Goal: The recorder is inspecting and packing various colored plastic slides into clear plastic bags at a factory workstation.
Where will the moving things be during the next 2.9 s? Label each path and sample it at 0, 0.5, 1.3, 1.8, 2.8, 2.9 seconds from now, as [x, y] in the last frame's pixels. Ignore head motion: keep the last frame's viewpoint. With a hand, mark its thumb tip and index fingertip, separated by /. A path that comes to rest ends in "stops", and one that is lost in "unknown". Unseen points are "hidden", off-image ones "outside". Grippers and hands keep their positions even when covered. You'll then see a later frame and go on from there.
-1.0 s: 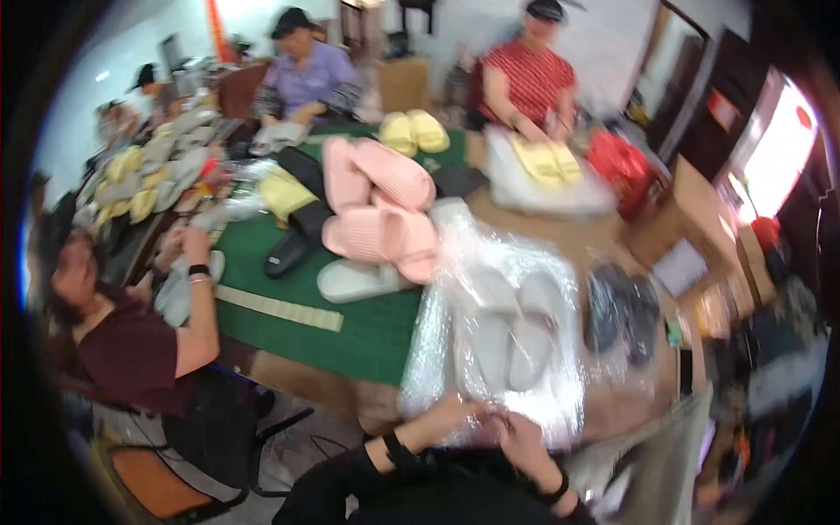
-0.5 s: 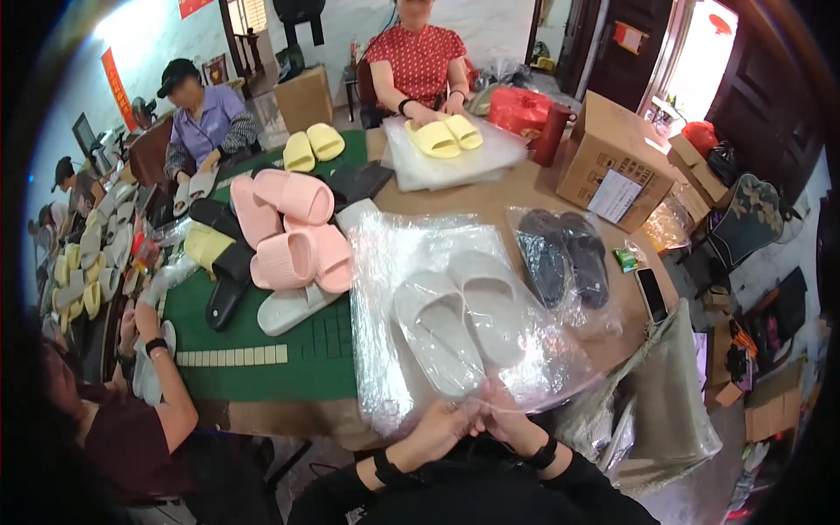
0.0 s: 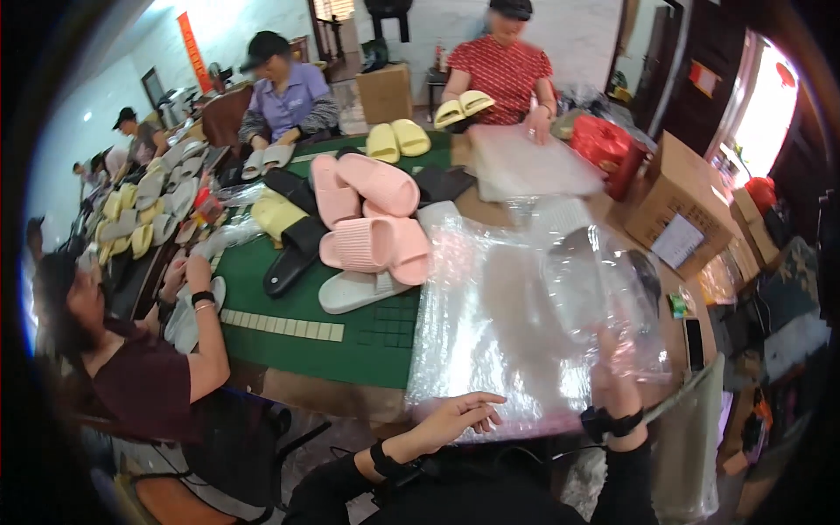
pair of grey slides in a clear plastic bag: [584, 273] [613, 257] [601, 253] stops
pink ribbed slide: [358, 245] [358, 245] [364, 228] [385, 219] [332, 175] [330, 170]
left hand: [489, 408]/[503, 400] [447, 368]/[459, 359] [379, 215]/[357, 183] [399, 195]/[387, 188] [317, 172]/[297, 148] [315, 168]/[296, 141]
right hand: [610, 356]/[605, 331] [636, 276]/[626, 270] [527, 380]/[526, 362] [484, 422]/[483, 390] [474, 415]/[471, 384] [474, 415]/[471, 384]

